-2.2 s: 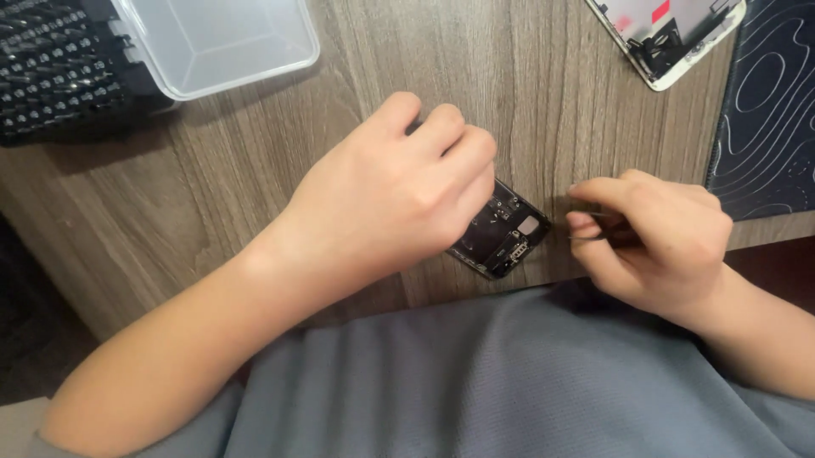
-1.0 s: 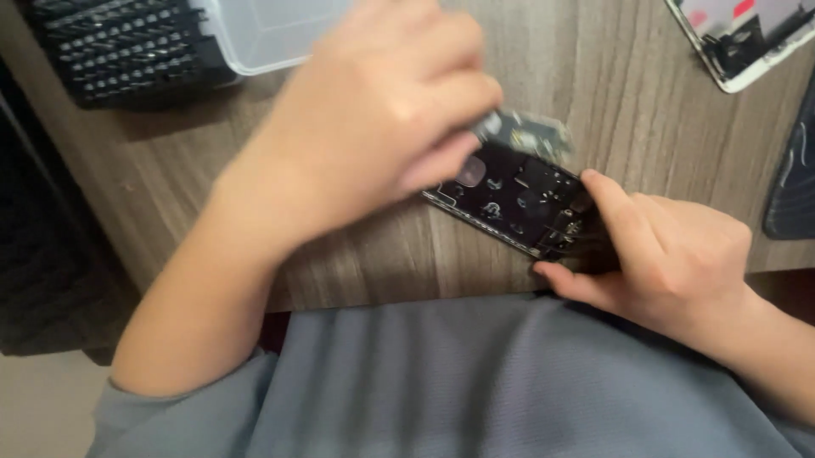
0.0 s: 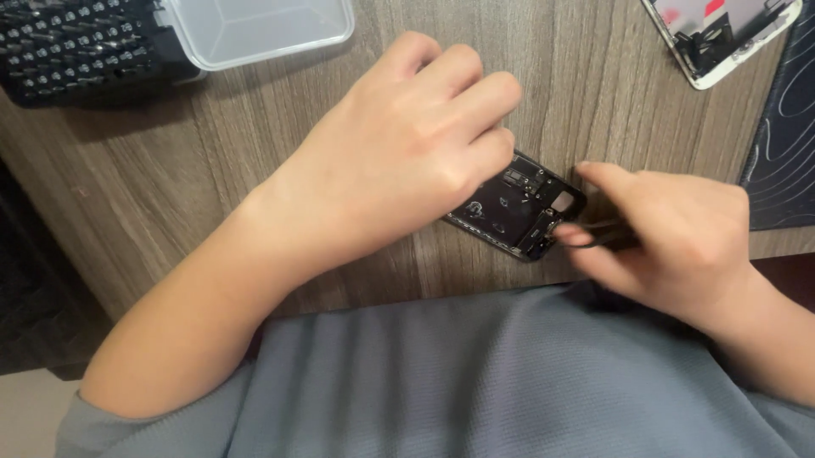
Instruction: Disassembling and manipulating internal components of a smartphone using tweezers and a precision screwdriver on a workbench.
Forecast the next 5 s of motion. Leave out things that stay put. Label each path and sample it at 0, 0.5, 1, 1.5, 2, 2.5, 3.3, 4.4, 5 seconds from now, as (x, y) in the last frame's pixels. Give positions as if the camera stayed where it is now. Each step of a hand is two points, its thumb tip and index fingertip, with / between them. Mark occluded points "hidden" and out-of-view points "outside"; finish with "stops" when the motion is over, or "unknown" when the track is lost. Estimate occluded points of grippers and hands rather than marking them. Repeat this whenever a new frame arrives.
black open phone chassis: (507, 201) (504, 203) (502, 202) (499, 199) (500, 197) (492, 194) (451, 188) stops
phone logic board: (516, 172) (515, 175) (514, 173) (512, 169) (513, 167) (495, 159) (473, 143) (438, 138) (460, 128)
black curved tweezers: (609, 235) (574, 257) (571, 257) (572, 256) (572, 255) (575, 254) (509, 173) (477, 160) (497, 149)
left hand: (497, 124)/(468, 152) (497, 132)/(470, 155) (499, 134)/(473, 151) (500, 127)/(475, 146) (496, 116)/(471, 149) (456, 165)/(460, 128) (371, 154)/(363, 190) (391, 184)/(365, 177) (401, 167)/(385, 155)
right hand: (561, 222)/(582, 170) (522, 270)/(568, 177) (523, 267)/(569, 175) (524, 269)/(567, 176) (523, 268)/(567, 176) (525, 265)/(569, 175) (477, 155)/(458, 117) (449, 121)/(454, 117) (476, 144)/(473, 97)

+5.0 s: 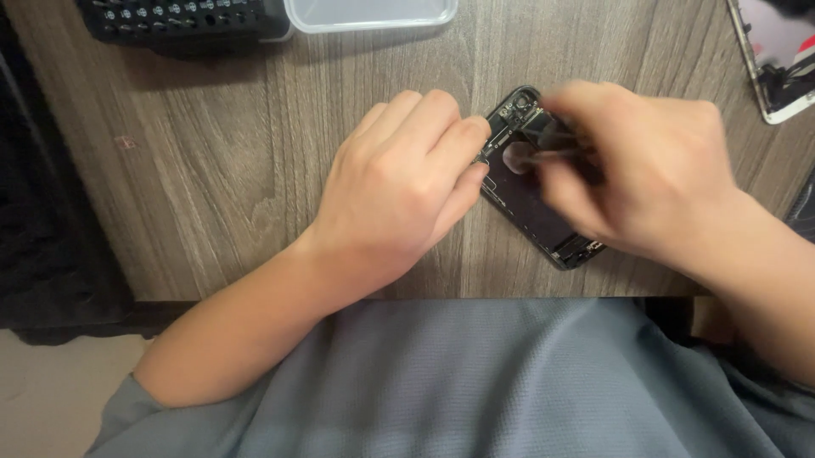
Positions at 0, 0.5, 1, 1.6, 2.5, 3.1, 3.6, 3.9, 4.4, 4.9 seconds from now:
phone logic board: (540, 127) (551, 138) (555, 140) (551, 134) (545, 130) (554, 152) stops
black curved tweezers: (570, 153) (565, 182) (562, 164) (549, 154) (542, 147) (594, 141) (585, 115) (625, 137) (636, 134) (627, 106)
left hand: (477, 159)/(469, 143) (480, 154)/(462, 158) (484, 155)/(466, 158) (484, 153)/(466, 160) (482, 158)/(466, 159) (472, 150)/(454, 174) (464, 138)/(450, 177) (512, 146)/(451, 178) (496, 145)/(461, 181) (525, 154)/(470, 176)
right hand: (547, 146)/(556, 97) (571, 198)/(586, 168) (579, 170)/(590, 157) (589, 152)/(576, 150) (562, 136)/(582, 146) (611, 154)/(610, 117) (586, 110)/(585, 95) (628, 133)/(617, 105) (621, 127)/(612, 106) (624, 106)/(617, 95)

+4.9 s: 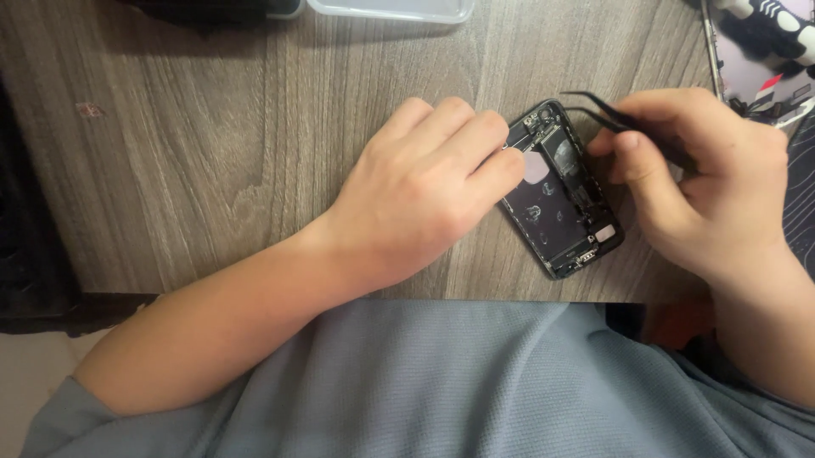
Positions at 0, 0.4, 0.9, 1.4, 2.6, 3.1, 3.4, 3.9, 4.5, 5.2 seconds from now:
black open phone chassis: (553, 190) (553, 193) (550, 192) (539, 191) (533, 194) stops
black curved tweezers: (627, 123) (631, 128) (625, 108) (611, 110) (606, 103) (593, 104) (584, 108) (591, 103) (590, 104) (576, 117)
left hand: (545, 159)/(488, 177) (545, 163)/(491, 174) (538, 156)/(492, 176) (516, 145)/(492, 171) (482, 136)/(482, 179) (476, 136)/(477, 183) (476, 136)/(476, 187) (479, 137)/(478, 187) (474, 137)/(479, 189) (481, 145)/(478, 190)
right hand: (624, 123)/(618, 113) (620, 128)/(607, 115) (643, 97)/(623, 95) (626, 99)/(607, 103) (621, 87)/(612, 96) (609, 85)/(599, 104) (600, 92)/(594, 102) (612, 88)/(602, 100) (610, 87)/(605, 101) (601, 101)/(603, 121)

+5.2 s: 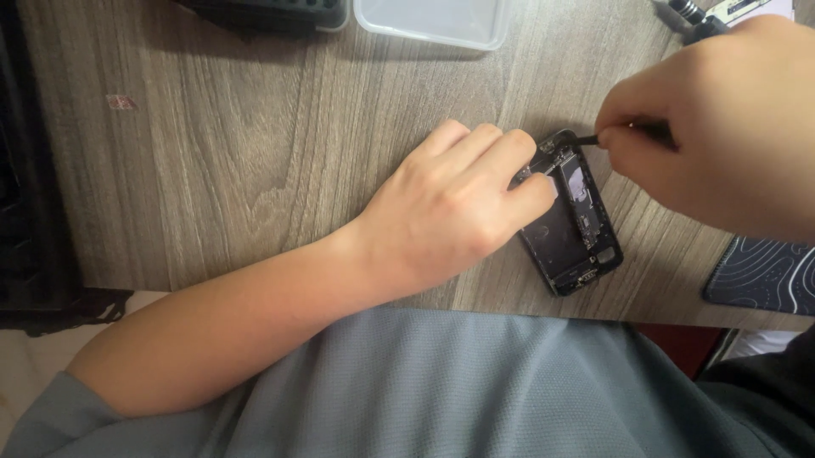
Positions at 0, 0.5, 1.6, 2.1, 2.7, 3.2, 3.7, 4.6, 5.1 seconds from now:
black open phone chassis: (563, 212) (564, 211) (587, 213) (581, 209) (583, 213) (581, 210) (571, 212) (582, 198) (587, 191)
phone logic board: (577, 186) (577, 186) (577, 186) (577, 186) (579, 182) (574, 178) (576, 178) (566, 165) (569, 154)
black curved tweezers: (591, 140) (584, 143) (633, 201) (609, 262) (601, 219) (610, 189) (607, 174) (574, 219) (610, 170)
left hand: (514, 159)/(507, 202) (518, 160)/(515, 196) (523, 173)/(517, 187) (513, 167)/(509, 184) (515, 187)/(517, 181) (516, 190)/(512, 179) (518, 191)/(515, 184) (517, 204)/(511, 188) (521, 199)/(513, 187)
right hand: (616, 127)/(615, 146) (619, 126)/(623, 152) (601, 221)/(622, 191) (634, 280)/(628, 252) (635, 219)/(620, 201) (628, 198)/(620, 171) (575, 198)/(603, 168) (591, 196)/(591, 185) (583, 174)/(613, 140)

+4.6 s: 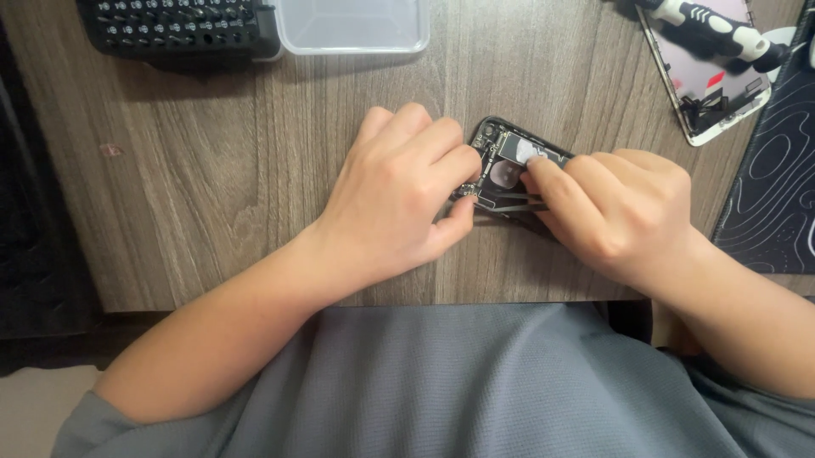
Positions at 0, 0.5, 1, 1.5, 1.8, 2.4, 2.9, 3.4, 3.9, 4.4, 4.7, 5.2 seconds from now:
black open phone chassis: (528, 181) (538, 174) (536, 177) (533, 177) (534, 176) (539, 168) stops
phone logic board: (526, 151) (531, 141) (526, 143) (526, 143) (526, 141) (534, 140) (535, 139) (533, 139) stops
black curved tweezers: (527, 202) (564, 150) (562, 152) (563, 149) (567, 148) (540, 193) (533, 182) (531, 180) (526, 179) stops
left hand: (469, 195)/(455, 180) (472, 189)/(457, 179) (469, 188)/(453, 180) (466, 190)/(455, 177) (463, 187)/(458, 176) (463, 176)/(473, 168) (467, 172)/(477, 167) (463, 173)/(473, 168) (464, 172)/(474, 167) (463, 170)/(469, 164) stops
right hand: (536, 177)/(541, 167) (540, 158)/(561, 120) (541, 155)/(556, 130) (538, 155)/(557, 137) (542, 160)/(555, 135) (565, 193)/(553, 174) (551, 185)/(543, 164) (551, 182)/(543, 166) (544, 186)/(537, 165) stops

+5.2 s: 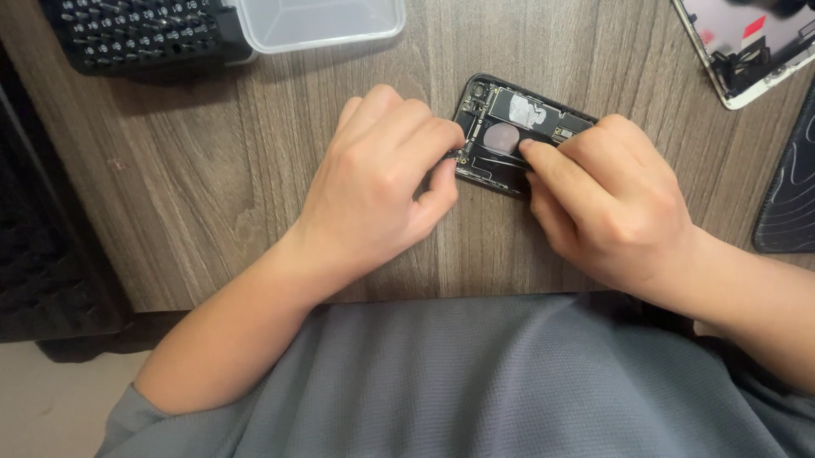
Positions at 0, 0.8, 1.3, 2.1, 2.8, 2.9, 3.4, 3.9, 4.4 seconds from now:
black open phone chassis: (531, 145) (530, 147) (525, 146) (533, 150) (488, 175) (492, 173) (514, 172) stops
phone logic board: (526, 112) (524, 114) (517, 116) (523, 114) (499, 140) (501, 140) (518, 142) (522, 142) (527, 142)
black curved tweezers: (517, 160) (518, 166) (513, 166) (664, 91) (614, 143) (631, 140) (655, 186) (626, 187) (630, 187)
left hand: (446, 153)/(447, 152) (453, 156)/(445, 155) (444, 153)/(437, 154) (444, 152)/(432, 135) (437, 165)/(449, 130) (451, 175)/(452, 141) (497, 195)/(501, 188) (501, 196)/(524, 182) (496, 196)/(532, 182)
right hand: (536, 166)/(530, 145) (534, 171)/(530, 146) (538, 166)/(531, 147) (665, 91)/(649, 68) (614, 163)/(593, 145) (632, 159)/(618, 138) (651, 197)/(648, 167) (633, 199)/(618, 172) (635, 191)/(619, 168)

